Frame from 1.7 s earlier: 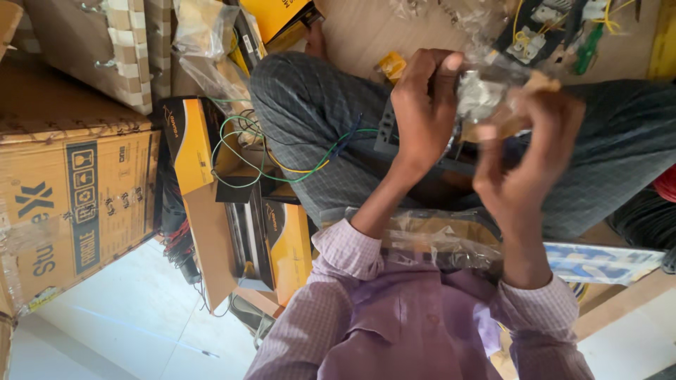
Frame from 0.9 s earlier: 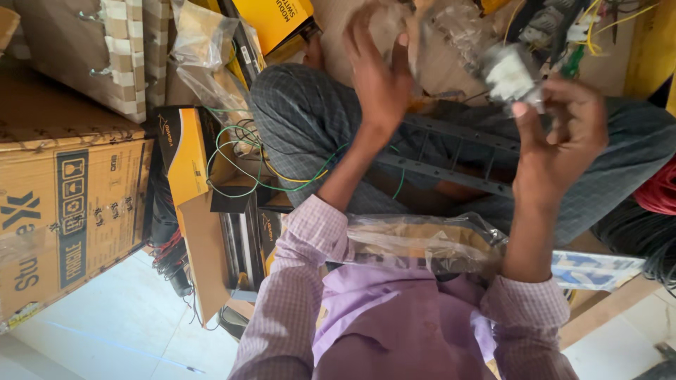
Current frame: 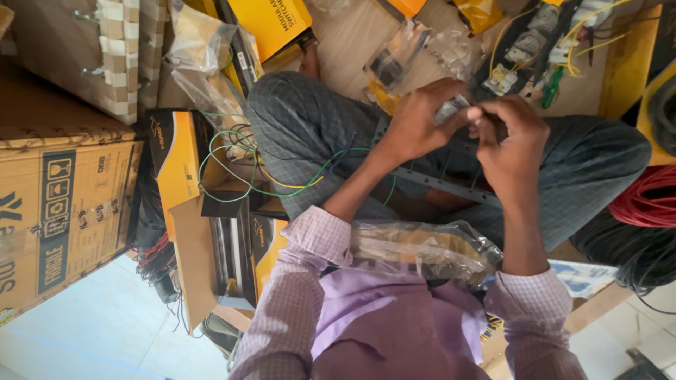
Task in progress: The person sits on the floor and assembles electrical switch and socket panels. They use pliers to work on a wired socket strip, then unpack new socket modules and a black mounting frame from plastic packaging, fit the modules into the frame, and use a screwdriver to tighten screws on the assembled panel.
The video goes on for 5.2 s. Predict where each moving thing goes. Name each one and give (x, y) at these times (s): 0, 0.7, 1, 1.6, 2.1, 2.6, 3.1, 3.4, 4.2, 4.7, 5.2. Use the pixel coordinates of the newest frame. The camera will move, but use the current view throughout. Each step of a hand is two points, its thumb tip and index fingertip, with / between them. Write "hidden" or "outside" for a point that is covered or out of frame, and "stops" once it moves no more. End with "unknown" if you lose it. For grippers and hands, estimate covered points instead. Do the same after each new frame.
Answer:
dark grey mounting frame: (444, 164) (444, 164) (444, 164) (444, 164) (444, 164) (444, 164) (444, 164) (444, 164) (470, 169) (441, 162) (449, 163)
grey socket module with white back: (454, 110) (434, 131) (403, 91) (441, 120) (461, 104) (459, 112) (589, 107) (565, 130) (551, 149) (490, 146) (483, 148)
clear plastic wrapper: (452, 110) (432, 135) (409, 139) (440, 124) (457, 87) (457, 101) (401, 58) hidden hidden hidden hidden
left hand: (473, 115)/(464, 100) (452, 86)/(455, 104) (393, 51)/(405, 61) (436, 74)/(472, 68) (450, 85)/(457, 86) (452, 85)/(441, 102) (373, 52)/(367, 50) (398, 110)/(378, 99) (484, 114)/(471, 108) (487, 117)/(494, 106) (478, 132)/(491, 111)
right hand: (475, 118)/(474, 113) (435, 157)/(443, 158) (420, 184)/(434, 193) (444, 119)/(461, 103) (476, 110)/(489, 93) (487, 110)/(489, 100) (604, 128)/(608, 111) (562, 153)/(575, 122) (528, 160)/(555, 152) (474, 162)/(500, 142) (465, 161)/(495, 143)

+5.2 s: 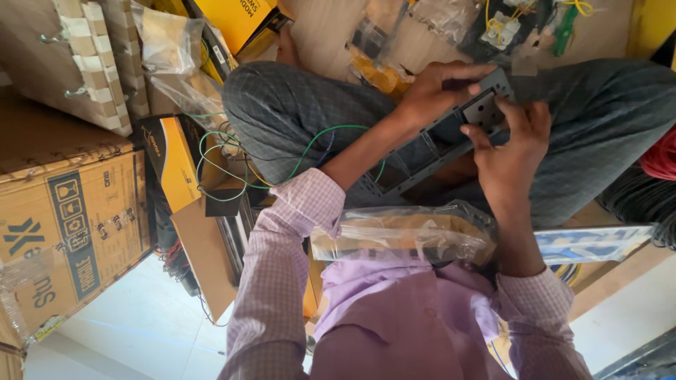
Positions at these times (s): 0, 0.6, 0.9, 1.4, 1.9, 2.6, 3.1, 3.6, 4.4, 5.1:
dark grey mounting frame: (438, 137) (449, 138) (449, 141) (467, 132) (453, 145) stops
grey socket module with white back: (484, 112) (488, 111) (489, 112) (521, 119) (500, 140) stops
grey socket module with white back: (370, 39) (370, 39) (370, 39) (370, 39) (386, 38) (435, 36) (464, 37) (519, 8) (444, 51) (424, 78)
clear and yellow plastic packet: (376, 27) (376, 27) (376, 27) (376, 27) (395, 23) (437, 32) (465, 27) outside outside outside
clear plastic wrapper: hidden hidden hidden hidden hidden hidden hidden outside (448, 53) (419, 92)
left hand: (479, 94)/(492, 68) (486, 111)/(490, 61) (486, 113)/(492, 60) (429, 128)/(439, 106) (385, 55)/(368, 23) (406, 18)/outside (426, 20)/(428, 0) outside (454, 45)/(446, 35) (440, 43)/(440, 61)
right hand: (464, 129)/(495, 106) (488, 121)/(513, 108) (490, 120)/(514, 110) (528, 136)/(564, 137) (505, 83)/(510, 83) (481, 23)/(472, 5) (467, 29)/(466, 0) outside (455, 48)/(466, 52) (437, 76)/(440, 73)

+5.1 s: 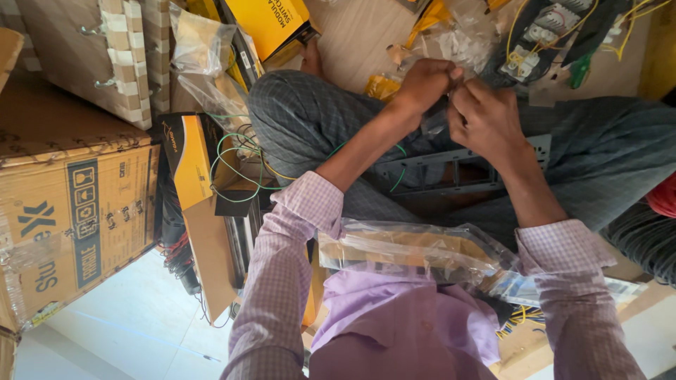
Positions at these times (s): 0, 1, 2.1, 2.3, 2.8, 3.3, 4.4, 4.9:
dark grey mounting frame: (462, 170) (462, 170) (462, 170) (462, 170) (462, 170) (462, 170) (507, 133) (506, 154)
grey socket module with white back: (511, 169) (511, 169) (511, 169) (511, 169) (511, 169) (511, 169) (550, 130) (551, 132)
grey socket module with white back: (444, 103) (467, 356) (521, 83) (468, 85) (473, 70) (472, 51) (435, 139) (554, 149)
clear plastic wrapper: (436, 116) (455, 345) (536, 71) (476, 78) (491, 55) hidden hidden hidden
left hand: (460, 72)/(458, 88) (416, 13)/(438, 27) (464, 58)/(505, 75) (443, 57)/(483, 47) (463, 58)/(467, 51) (452, 41)/(462, 33) (408, 125)/(411, 109) (510, 110)/(506, 99)
right hand: (455, 103)/(458, 101) outside (610, 39)/(612, 24) (508, 84)/(507, 90) (498, 76)/(505, 62) (554, 86)/(584, 58) (434, 154)/(445, 124) (527, 170)/(586, 129)

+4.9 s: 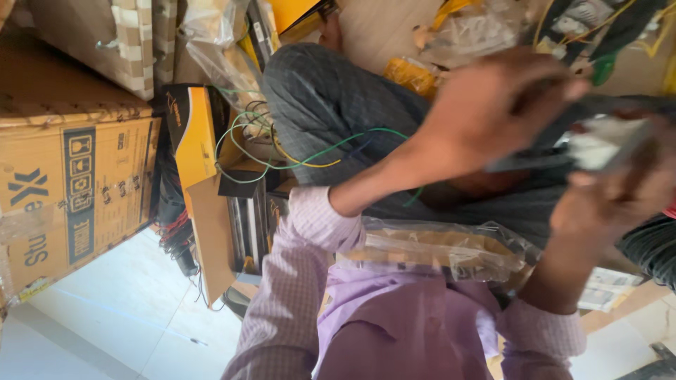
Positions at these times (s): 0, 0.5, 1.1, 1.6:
dark grey mounting frame: (539, 148) (533, 125) (528, 122) (535, 126)
grey socket module with white back: (577, 129) (582, 131) (582, 130) (587, 137)
grey socket module with white back: (607, 142) (455, 130) (457, 116) (459, 121)
left hand: (568, 99)/(561, 88) (444, 106)/(455, 89) (457, 121)/(438, 92) (442, 133)/(440, 86)
right hand: (570, 163)/(635, 125) (443, 150)/(460, 112) (457, 136)/(488, 121) (457, 134)/(477, 130)

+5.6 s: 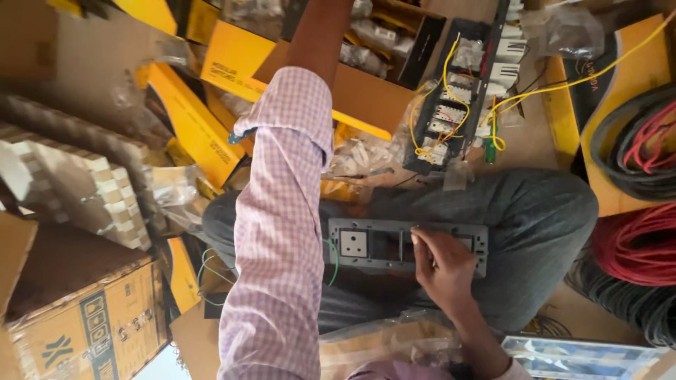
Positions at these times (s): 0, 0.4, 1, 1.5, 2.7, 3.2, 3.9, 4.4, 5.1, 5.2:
yellow plastic packet: hidden (417, 74) (368, 209) (343, 205) (357, 207) (345, 197) (349, 182) (344, 202) stops
green screwdriver: (490, 148) (490, 148) (490, 148) (490, 148) (490, 148) (493, 161) (522, 131) (366, 205) (363, 210) (363, 219)
right hand: (415, 237)/(415, 231) (427, 240)/(426, 232) (394, 235)/(390, 210) (351, 223)/(352, 209) (362, 238)/(357, 235) (455, 174)/(468, 176) (515, 148)/(518, 144) (343, 224)/(343, 209) (341, 229)/(343, 227) (336, 229)/(332, 215)

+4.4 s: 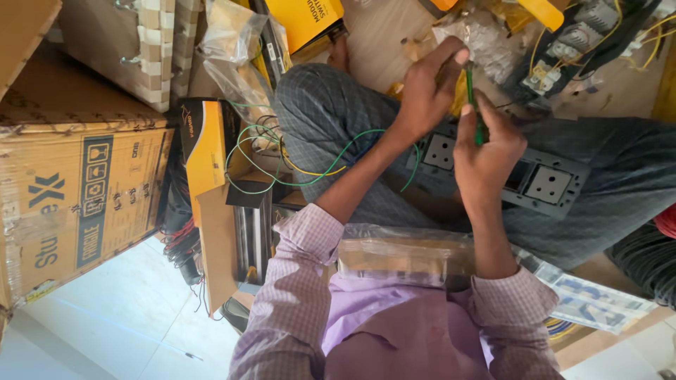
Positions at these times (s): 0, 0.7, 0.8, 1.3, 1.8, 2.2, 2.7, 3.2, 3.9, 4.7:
yellow plastic packet: (458, 93) (459, 97) (461, 96) (460, 99) (460, 101) (445, 91) (439, 96) (447, 99) (421, 82) (402, 80)
green screwdriver: (473, 106) (468, 111) (467, 120) (474, 113) (494, 120) (512, 125) (444, 154) (500, 96) (531, 106) (549, 130)
white module in clear wrap: hidden hidden hidden hidden hidden hidden (438, 99) (441, 116) (490, 91) (475, 145)
left hand: (464, 54)/(462, 51) (468, 60)/(468, 50) (472, 64)/(473, 55) (475, 68)/(475, 61) (477, 68)/(478, 66) (451, 49)/(455, 55) (435, 36)/(442, 43) (453, 48)/(461, 61) (378, 28)/(378, 27) (500, 124)/(501, 108)
right hand: (471, 108)/(478, 89) (462, 115)/(473, 108) (459, 113)/(471, 91) (471, 112)/(473, 94) (438, 131)/(432, 133) (477, 129)/(485, 125) (432, 142)/(434, 138) (461, 99)/(477, 97) (499, 94)/(517, 86) (501, 122)/(512, 117)

